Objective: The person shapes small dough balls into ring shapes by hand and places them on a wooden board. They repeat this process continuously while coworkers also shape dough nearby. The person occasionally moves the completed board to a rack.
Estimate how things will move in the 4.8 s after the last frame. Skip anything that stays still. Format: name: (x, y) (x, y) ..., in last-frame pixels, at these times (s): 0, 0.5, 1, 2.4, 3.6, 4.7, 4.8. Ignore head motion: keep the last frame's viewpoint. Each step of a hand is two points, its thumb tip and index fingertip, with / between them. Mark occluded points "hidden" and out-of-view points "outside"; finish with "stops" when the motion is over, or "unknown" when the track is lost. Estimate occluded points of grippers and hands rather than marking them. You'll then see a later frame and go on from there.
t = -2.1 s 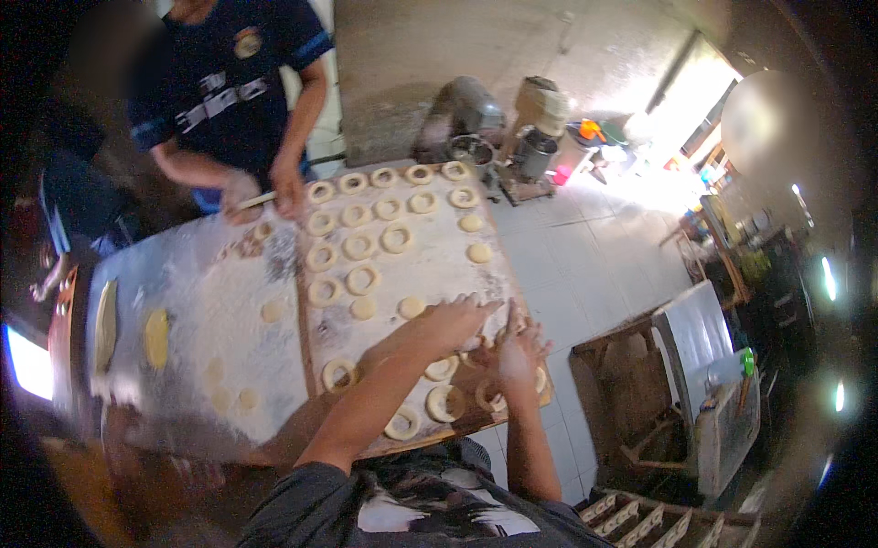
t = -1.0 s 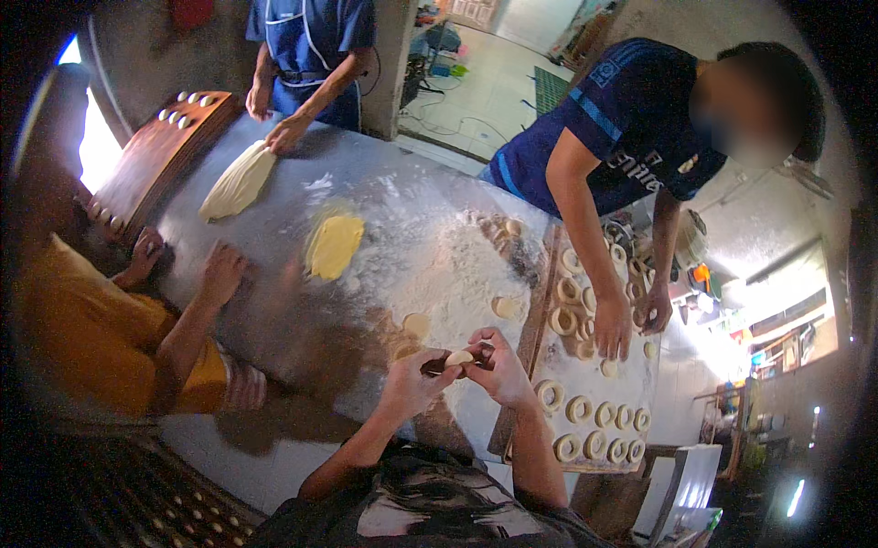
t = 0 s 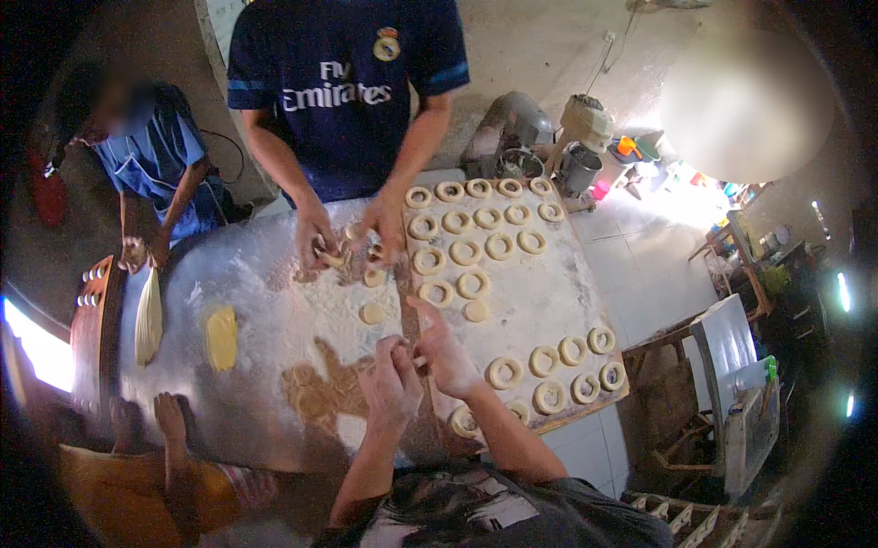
pale dough piece: (416, 360) (466, 331) (461, 314) (445, 337) stops
pale dough piece: (305, 375) (305, 375) (305, 375) (302, 370) (447, 370) (540, 327) (550, 324)
left hand: (399, 348)/(398, 340) (455, 327)/(448, 319) (446, 315)/(444, 306) (299, 382)/(286, 374) (418, 354)/(418, 345) (532, 306)/(523, 298) (540, 305)/(532, 297)
right hand: (425, 334)/(413, 305) (467, 316)/(451, 298) (477, 292)/(447, 282) (307, 375)/(310, 360) (472, 324)/(436, 320) (556, 301)/(530, 282) (562, 300)/(537, 280)

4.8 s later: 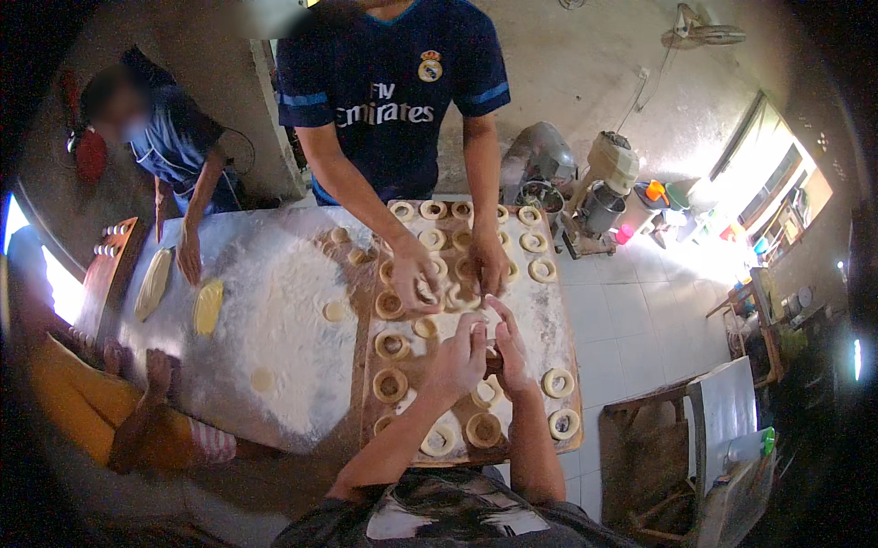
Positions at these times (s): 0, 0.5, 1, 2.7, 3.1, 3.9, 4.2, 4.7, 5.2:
pale dough piece: (425, 327) (426, 327) (426, 326) (217, 372) (272, 355) (449, 350) (435, 346) stops
left hand: (481, 329)/(477, 319) (470, 324)/(447, 292) (362, 333)/(350, 312) (201, 359)/(208, 351) (260, 340)/(275, 334) (430, 329)/(425, 324) (427, 293)/(404, 274) (290, 386)/(283, 384) (253, 378)/(253, 373)
right hand: (501, 326)/(488, 304) (504, 326)/(533, 307) (439, 330)/(444, 324) (212, 344)/(220, 323) (279, 326)/(291, 297) (479, 317)/(456, 299) (459, 292)/(485, 280) (304, 373)/(305, 367) (261, 372)/(264, 354)

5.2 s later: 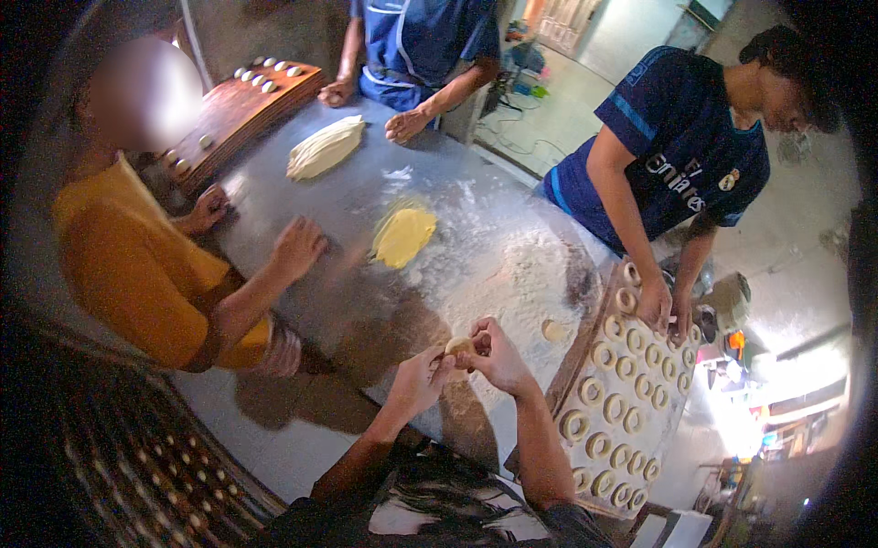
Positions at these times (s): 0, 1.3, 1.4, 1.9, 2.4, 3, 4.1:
pale dough piece: (460, 348) (663, 430) (675, 444) (693, 444) (669, 434) (685, 442) (685, 442)
left hand: (453, 361)/(445, 350) (651, 411)/(652, 400) (658, 416)/(659, 407) (688, 425)/(684, 418) (654, 429)/(663, 399) (614, 442)/(612, 422) (547, 422)/(506, 413)
right hand: (461, 356)/(470, 337) (671, 415)/(662, 395) (690, 428)/(680, 405) (703, 430)/(687, 412) (658, 432)/(668, 421) (651, 474)/(659, 464) (676, 467)/(652, 467)

